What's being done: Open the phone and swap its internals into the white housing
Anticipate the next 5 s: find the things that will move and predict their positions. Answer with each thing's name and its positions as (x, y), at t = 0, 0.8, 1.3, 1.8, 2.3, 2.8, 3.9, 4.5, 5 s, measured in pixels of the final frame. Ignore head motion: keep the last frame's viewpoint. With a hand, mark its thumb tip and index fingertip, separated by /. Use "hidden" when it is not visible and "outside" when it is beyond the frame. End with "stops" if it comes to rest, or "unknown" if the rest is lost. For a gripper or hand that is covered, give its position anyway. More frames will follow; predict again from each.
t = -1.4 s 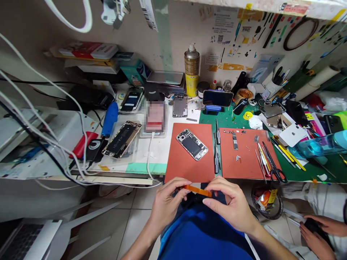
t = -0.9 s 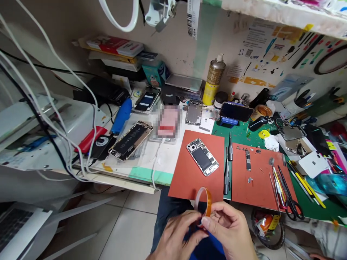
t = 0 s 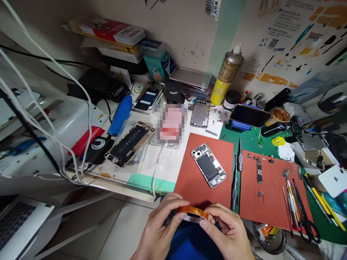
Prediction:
amber tape roll: (192, 214) (199, 227) (200, 227) (199, 227) (199, 227) (197, 225) (198, 228) (199, 228) (194, 224)
left hand: (183, 209)/(188, 206) (188, 216)/(194, 215) (186, 221)/(192, 217) (187, 221)/(195, 218) (187, 225)/(198, 222) (186, 223)/(197, 222) (189, 225)/(198, 224) (188, 225)/(198, 225) (187, 233)/(204, 227)
right hand: (202, 222)/(201, 220) (215, 234)/(206, 226) (209, 242)/(207, 233) (212, 241)/(207, 231) (211, 233)/(207, 233) (210, 230)/(207, 231) (212, 230)/(210, 234) (213, 230)/(209, 234) (218, 234)/(203, 226)

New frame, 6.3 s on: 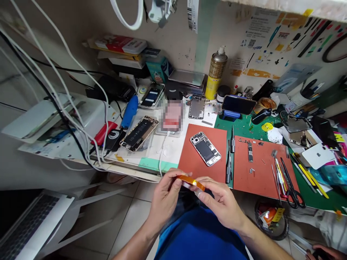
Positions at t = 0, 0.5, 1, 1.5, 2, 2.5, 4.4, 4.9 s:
amber tape roll: (191, 183) (204, 175) (205, 175) (207, 179) (210, 179) (210, 179) hidden (199, 171)
black-handled scissors: (291, 188) (291, 188) (291, 188) (291, 188) (291, 188) (291, 188) (299, 186) (283, 206)
left hand: (178, 178)/(184, 174) (186, 184)/(191, 180) (190, 178)/(191, 184) (188, 183)/(192, 182) (192, 182)/(196, 179) (192, 180)/(193, 184) unknown
right hand: (199, 195)/(193, 191) (203, 188)/(195, 187) (204, 189)/(197, 188) (202, 194)/(197, 190) (204, 193)/(199, 187) (203, 192)/(199, 188) (303, 204)/(296, 188) (275, 218)/(269, 200)

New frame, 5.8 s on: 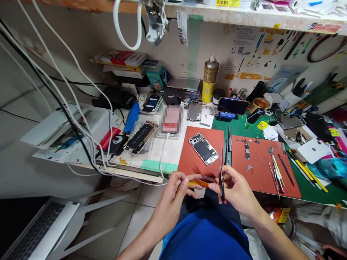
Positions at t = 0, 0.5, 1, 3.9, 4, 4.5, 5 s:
amber tape roll: (203, 181) (212, 170) (214, 170) (261, 101) stops
black-handled scissors: (222, 182) (204, 213) (206, 203) (290, 178) stops
left hand: (188, 178)/(187, 183) (183, 170)/(185, 176) (182, 171)/(186, 176) (181, 153)/(182, 160) (182, 151)/(185, 157) (184, 150)/(190, 156) (190, 148)/(189, 152)
right hand: (208, 186)/(216, 178) (205, 250)/(195, 231) (202, 223)/(195, 212) (264, 106)/(266, 102) (273, 105)/(269, 108) (204, 157)/(204, 157) (199, 151)/(198, 156)

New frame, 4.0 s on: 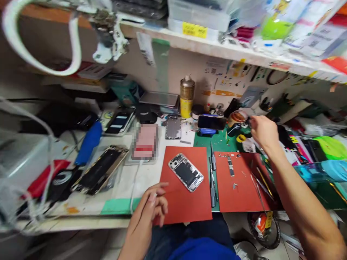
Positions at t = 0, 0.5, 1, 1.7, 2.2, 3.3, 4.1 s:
left hand: (157, 190)/(163, 192) (161, 186)/(170, 189) (169, 180)/(169, 183) (164, 164)/(168, 166) stops
right hand: (247, 122)/(245, 124) (186, 190)/(186, 188) (180, 182)/(180, 188) (177, 163)/(176, 171) (178, 164)/(177, 171) stops

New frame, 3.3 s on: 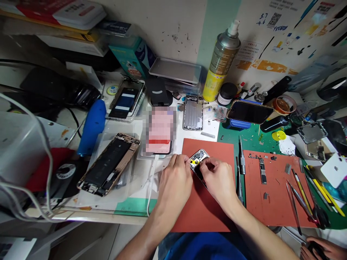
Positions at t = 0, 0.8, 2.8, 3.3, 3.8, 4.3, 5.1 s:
opened white phone with exposed battery: (201, 165) (201, 165) (206, 168) (200, 189) (200, 197) (192, 179) (189, 177)
small piece of amber tape: (194, 162) (194, 163) (197, 166) (189, 184) (192, 187) (192, 167) (191, 164)
right hand: (204, 164)/(201, 172) (204, 164)/(200, 172) (216, 194)/(223, 170) (214, 239)/(232, 209) (273, 241)/(266, 227) (288, 224)/(276, 227) (330, 202)/(316, 200)

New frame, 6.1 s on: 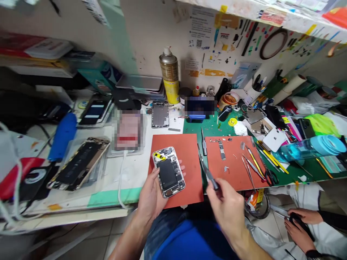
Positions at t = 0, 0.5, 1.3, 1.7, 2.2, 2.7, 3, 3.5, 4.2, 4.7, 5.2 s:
opened white phone with exposed battery: (169, 172) (169, 172) (170, 172) (170, 173) (170, 173) (169, 173) (169, 173) (168, 172) (203, 140) (224, 128) (224, 126)
gray precision screwdriver: (211, 179) (212, 180) (204, 178) (198, 180) (195, 176) (195, 175) (196, 175) (209, 168) (240, 145) (244, 133) (244, 132)
left hand: (162, 167)/(171, 158) (174, 174)/(171, 160) (176, 173)/(172, 161) (176, 174)/(172, 161) (175, 174)/(173, 161) (175, 173)/(172, 161) (175, 172)/(172, 160) (174, 173)/(171, 160) (212, 140)/(207, 131) (231, 130)/(228, 124) (231, 129)/(229, 123)
right hand: (212, 182)/(212, 184) (205, 185)/(211, 177) (197, 182)/(204, 176) (192, 179)/(193, 179) (191, 178)/(191, 174) (190, 177)/(191, 172) (190, 176)/(192, 170) (203, 168)/(211, 166) (238, 143)/(238, 143) (243, 132)/(242, 131) (243, 132)/(243, 130)

